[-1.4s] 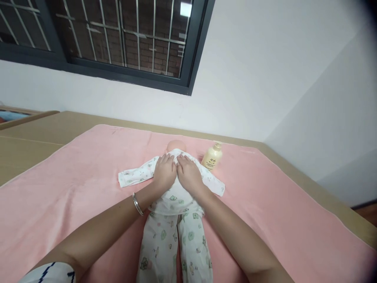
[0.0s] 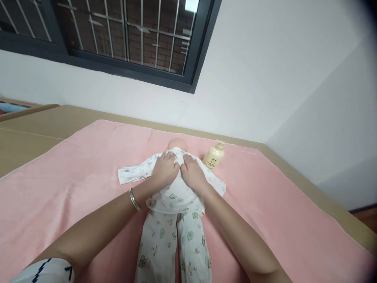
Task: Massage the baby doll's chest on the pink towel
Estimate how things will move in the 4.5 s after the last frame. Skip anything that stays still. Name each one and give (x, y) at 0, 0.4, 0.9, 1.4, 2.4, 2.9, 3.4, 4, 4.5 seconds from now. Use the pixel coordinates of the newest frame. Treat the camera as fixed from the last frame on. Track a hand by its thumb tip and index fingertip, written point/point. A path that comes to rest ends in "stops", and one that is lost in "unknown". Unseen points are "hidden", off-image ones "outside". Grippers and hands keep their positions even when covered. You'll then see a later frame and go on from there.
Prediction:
right hand: (183, 163)/(181, 156) (184, 161)/(182, 153) (181, 168)/(180, 157) (182, 165)/(181, 155) (183, 161)/(182, 153) (180, 166)/(180, 157) (181, 166)/(181, 156) (177, 169)/(179, 156) (182, 160)/(182, 153)

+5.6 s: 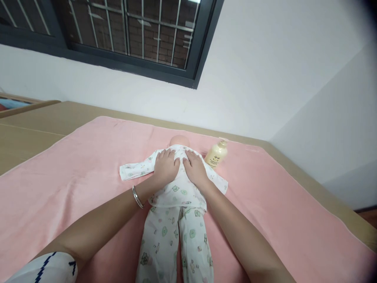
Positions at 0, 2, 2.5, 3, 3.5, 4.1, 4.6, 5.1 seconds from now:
right hand: (184, 157)/(183, 150) outside/(182, 256) unknown

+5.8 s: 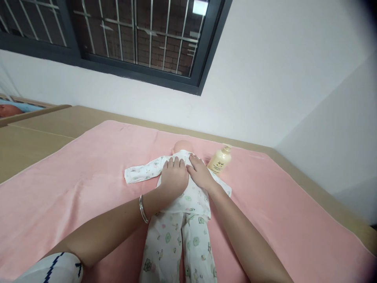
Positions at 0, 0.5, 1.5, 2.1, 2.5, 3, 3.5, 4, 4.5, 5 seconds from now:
left hand: (184, 167)/(180, 158) (184, 169)/(182, 158) (181, 163)/(181, 164) (181, 164)/(179, 158) (182, 164)/(179, 158) (181, 162)/(181, 155) (181, 162)/(180, 155) (181, 162)/(180, 156) (194, 166)/(194, 160) (215, 133)/(220, 143)
right hand: (187, 164)/(186, 155) (189, 164)/(185, 158) (186, 168)/(184, 162) (187, 165)/(184, 158) (186, 165)/(183, 156) (190, 162)/(187, 151) (189, 163)/(186, 151) (186, 165)/(182, 157) (198, 169)/(190, 164) (233, 154)/(232, 141)

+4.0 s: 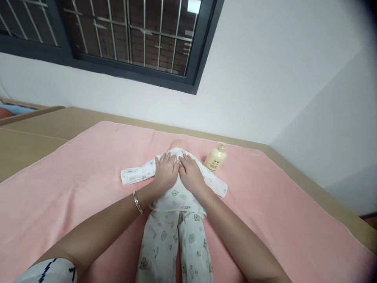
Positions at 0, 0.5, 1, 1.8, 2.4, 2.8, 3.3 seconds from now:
left hand: (176, 161)/(175, 155) (189, 164)/(189, 159) (209, 131)/(215, 141) (178, 138)/(190, 142) (165, 129)/(181, 132) (176, 127)/(201, 133) (177, 137)/(200, 134)
right hand: (181, 164)/(178, 156) (193, 167)/(185, 162) (227, 152)/(226, 139) (214, 151)/(217, 141) (206, 138)/(208, 129) (171, 154)/(182, 125) (170, 176)/(192, 134)

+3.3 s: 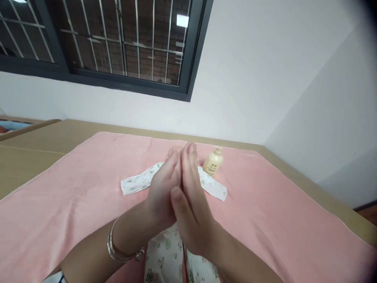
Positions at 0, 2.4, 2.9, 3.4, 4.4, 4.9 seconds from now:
baby doll in white patterned pajamas: (173, 234) (173, 234) (173, 234) (173, 234) (179, 202) (176, 202)
left hand: (175, 147)/(196, 142) (156, 168)/(163, 144) unknown

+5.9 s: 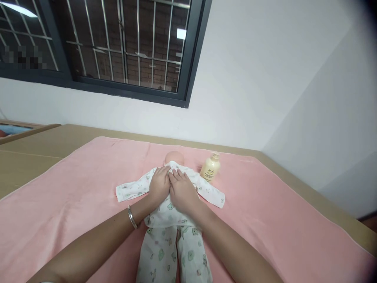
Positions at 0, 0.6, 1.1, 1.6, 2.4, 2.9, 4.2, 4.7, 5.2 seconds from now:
left hand: (166, 174)/(172, 168) (172, 174)/(172, 169) (172, 175)/(170, 170) (172, 172)/(171, 171) (173, 171)/(172, 171) (173, 173)/(172, 170) (171, 172)/(171, 168) stops
right hand: (171, 183)/(169, 171) (177, 173)/(179, 172) (177, 176)/(179, 177) (178, 178)/(180, 179) (177, 176)/(177, 175) (178, 173)/(176, 174) (177, 170)/(176, 171) (177, 170)/(177, 159) (174, 174)/(173, 165)

